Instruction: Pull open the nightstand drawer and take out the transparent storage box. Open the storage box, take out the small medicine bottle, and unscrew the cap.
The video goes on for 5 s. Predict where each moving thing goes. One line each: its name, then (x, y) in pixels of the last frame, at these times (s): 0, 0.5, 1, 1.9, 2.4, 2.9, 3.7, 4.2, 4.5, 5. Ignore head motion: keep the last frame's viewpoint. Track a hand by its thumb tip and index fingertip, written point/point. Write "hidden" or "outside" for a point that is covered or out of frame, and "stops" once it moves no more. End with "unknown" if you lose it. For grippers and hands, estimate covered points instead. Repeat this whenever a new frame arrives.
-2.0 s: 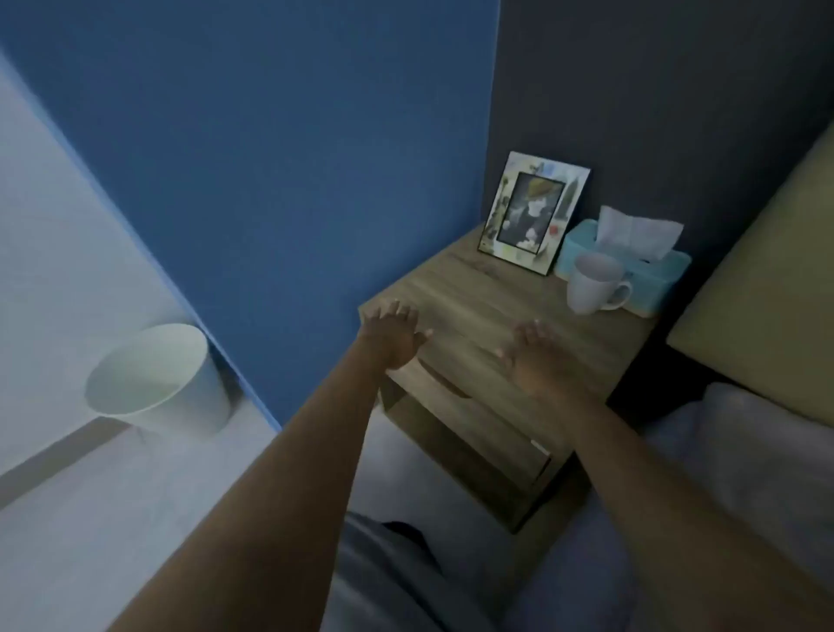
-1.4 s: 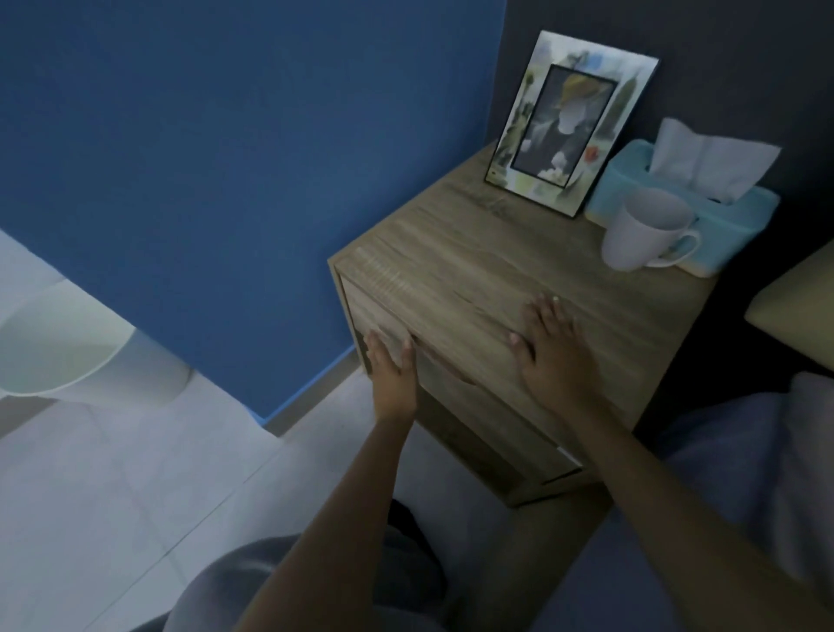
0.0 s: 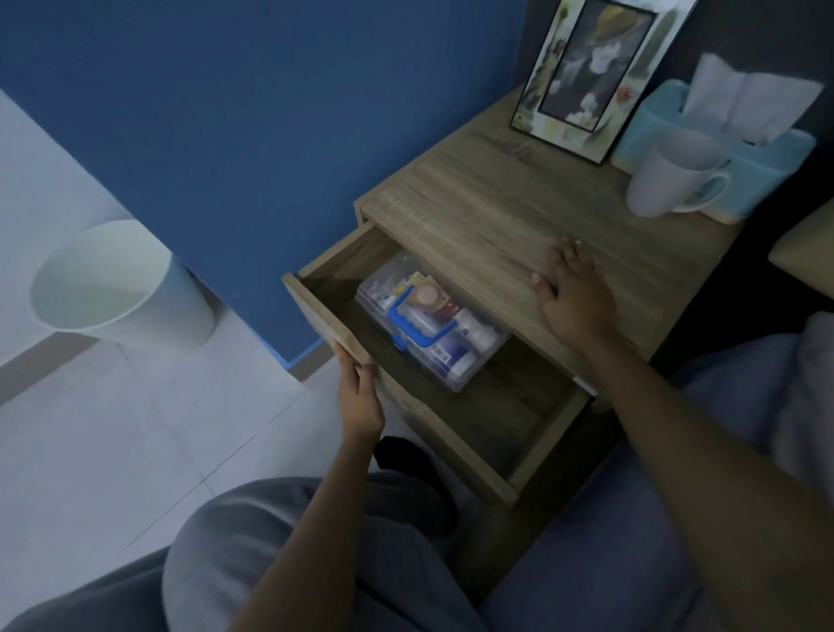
clear storage box with blue handle: (430, 322) (430, 322) (426, 324) (406, 263) (508, 182) (509, 163) (512, 164) (515, 164) (522, 150) (517, 161)
left hand: (364, 355)/(340, 335) (340, 334)/(296, 321) (388, 259)/(379, 275) (341, 164)/(333, 217) (438, 141)/(425, 185) (452, 135)/(441, 172) (505, 187)/(522, 223) (453, 201)/(420, 188) (442, 180)/(416, 161) (428, 178)/(417, 161)
right hand: (539, 272)/(554, 244) (547, 268)/(566, 246) (467, 337)/(507, 339) (465, 278)/(466, 287) (583, 129)/(580, 156) (575, 127)/(561, 161) (578, 129)/(569, 166) (607, 121)/(578, 150) (630, 133)/(579, 169) (610, 80)/(599, 75)

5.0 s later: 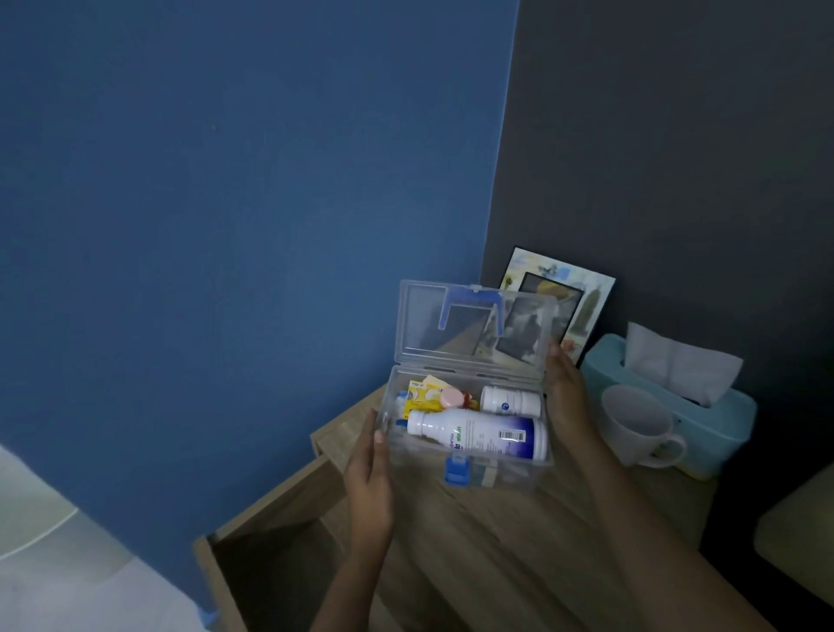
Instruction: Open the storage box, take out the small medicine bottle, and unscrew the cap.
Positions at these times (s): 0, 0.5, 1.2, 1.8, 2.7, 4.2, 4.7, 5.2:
small clear medicine bottle: (451, 401) (451, 401) (448, 396) (445, 392) (540, 606) (557, 599) stops
pink bottle cap: (451, 396) (451, 396) (446, 389) (441, 382) (529, 598) (542, 586) (543, 586) (540, 592)
left hand: (379, 432)/(373, 408) (402, 403)/(388, 387) (457, 388)/(452, 383) (453, 382)/(446, 379) (531, 597)/(545, 589) (550, 587)/(556, 574) (546, 584)/(556, 577) (538, 564)/(548, 605)
right hand: (550, 346)/(541, 335) (546, 407)/(532, 396) (548, 436)/(534, 418) (547, 442)/(528, 428) (544, 612)/(530, 579) (556, 597)/(538, 582) (554, 605)/(556, 561) (549, 604)/(544, 568)

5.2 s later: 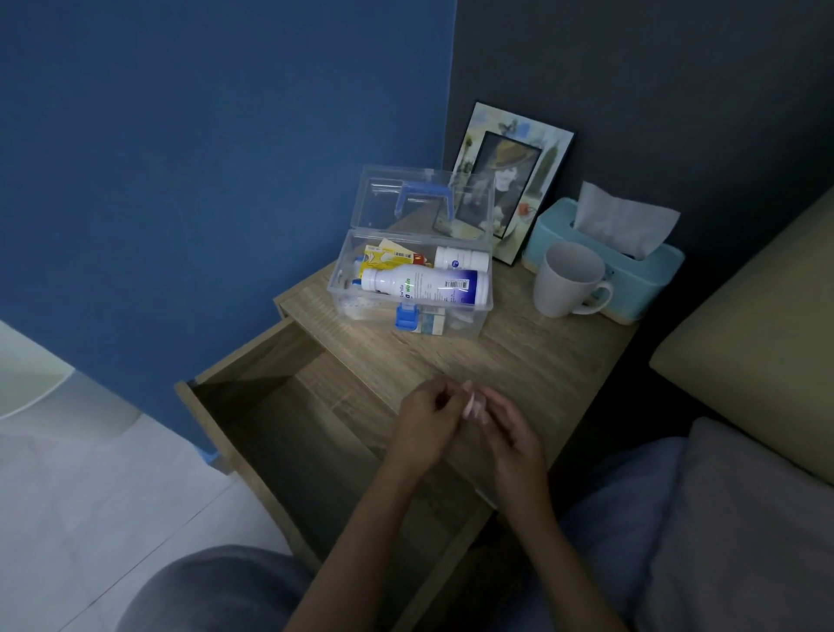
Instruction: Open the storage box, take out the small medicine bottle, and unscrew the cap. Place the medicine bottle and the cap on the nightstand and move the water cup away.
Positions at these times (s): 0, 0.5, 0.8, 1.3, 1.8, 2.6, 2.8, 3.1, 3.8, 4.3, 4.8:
small clear medicine bottle: (480, 407) (495, 409) (500, 416) stops
white mug: (568, 279) (568, 279) (568, 279) (568, 279) (568, 279) (568, 279) (566, 280) (567, 279) (539, 357) (541, 356) (546, 348)
left hand: (469, 381)/(473, 407) (462, 409)/(456, 384) (462, 422)/(458, 391) (464, 421)/(470, 385) (470, 425)/(471, 381) (441, 407)/(444, 368) (439, 406)/(443, 367) (439, 405)/(445, 366) (440, 406)/(445, 368) (438, 406)/(443, 367) (403, 345)/(380, 303)
right hand: (476, 409)/(475, 385) (488, 418)/(494, 391) (491, 429)/(499, 392) (491, 434)/(492, 397) (493, 436)/(493, 391) (611, 271)/(620, 272) (610, 274)/(596, 287) (610, 277)/(596, 289) (589, 360)/(573, 374) (590, 359)/(573, 378) (591, 256)/(572, 264)

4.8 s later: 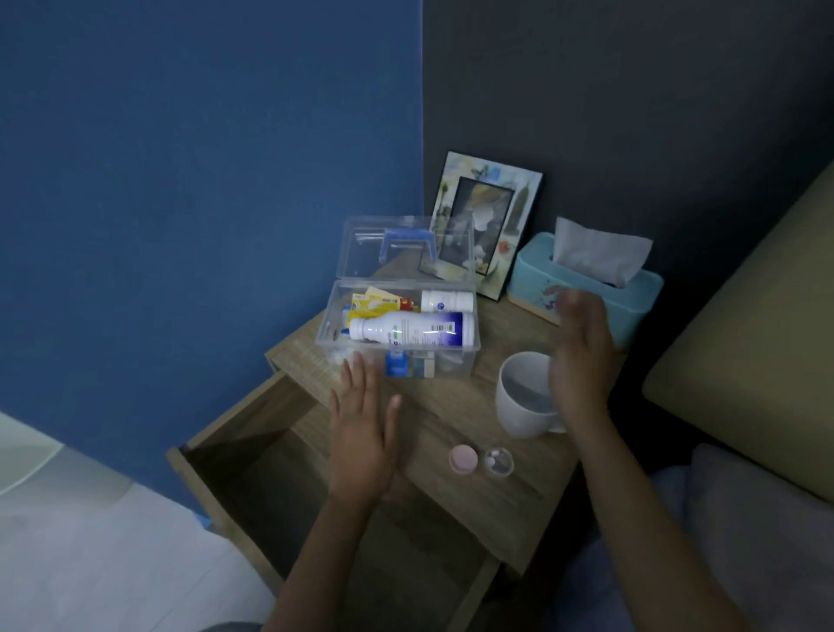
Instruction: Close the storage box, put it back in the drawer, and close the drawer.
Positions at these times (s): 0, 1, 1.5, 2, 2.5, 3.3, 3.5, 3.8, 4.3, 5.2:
clear storage box with blue handle: (401, 321) (397, 319) (401, 322) (400, 322) (399, 322) (403, 321) (404, 322) (400, 321) (329, 340) (317, 486)
left hand: (393, 395)/(368, 354) (333, 319)/(329, 307) (333, 315)/(335, 315) (343, 344)/(334, 352) (393, 354)/(411, 377) (317, 295)/(317, 305) (334, 281)/(319, 285) (344, 291)/(353, 301) (272, 286)/(275, 302) (280, 433)/(284, 445)
right hand: (567, 295)/(550, 305) (482, 250)/(465, 255) (463, 311)/(479, 295) (459, 315)/(467, 298) (460, 317)/(467, 296) (466, 297)/(487, 288) (462, 290)/(483, 287) (457, 296)/(445, 313) (412, 333)/(402, 347) (352, 518)/(372, 505)

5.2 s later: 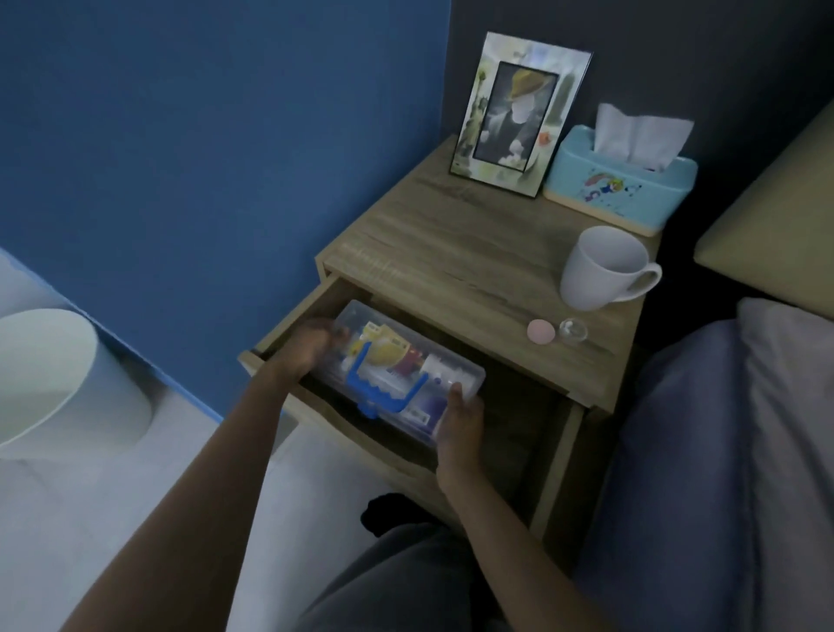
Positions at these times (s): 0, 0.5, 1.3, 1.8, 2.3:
wooden nightstand drawer: (414, 417) (414, 417) (430, 404) (447, 360) (443, 364)
clear storage box with blue handle: (401, 371) (398, 378) (410, 357) hidden hidden
left hand: (347, 332)/(351, 343) (350, 338)/(346, 337) (311, 337)/(299, 339) (356, 286)/(350, 285) (373, 290)/(347, 283)
right hand: (449, 389)/(456, 382) (443, 392)/(445, 392) (436, 303)/(454, 279) (436, 313)/(453, 283) (433, 296)/(453, 277)

